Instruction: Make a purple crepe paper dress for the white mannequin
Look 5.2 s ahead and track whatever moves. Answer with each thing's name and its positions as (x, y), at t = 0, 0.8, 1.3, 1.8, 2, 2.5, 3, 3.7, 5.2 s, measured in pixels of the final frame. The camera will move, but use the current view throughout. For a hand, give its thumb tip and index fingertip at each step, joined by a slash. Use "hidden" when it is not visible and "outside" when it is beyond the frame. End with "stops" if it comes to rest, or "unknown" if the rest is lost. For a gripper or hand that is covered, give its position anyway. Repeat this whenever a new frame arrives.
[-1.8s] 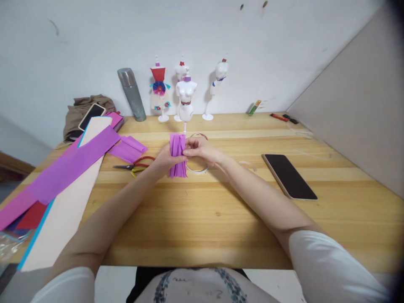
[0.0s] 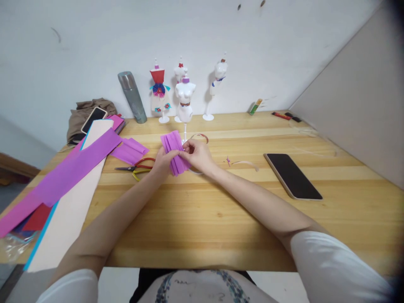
right hand: (178, 152)/(184, 151) (181, 154)/(184, 155) (186, 150)/(187, 153) (186, 150)/(187, 153) (186, 150)/(187, 153) (185, 150)/(187, 154) (182, 152)/(184, 155) (186, 150)/(186, 153) (180, 154)/(183, 157)

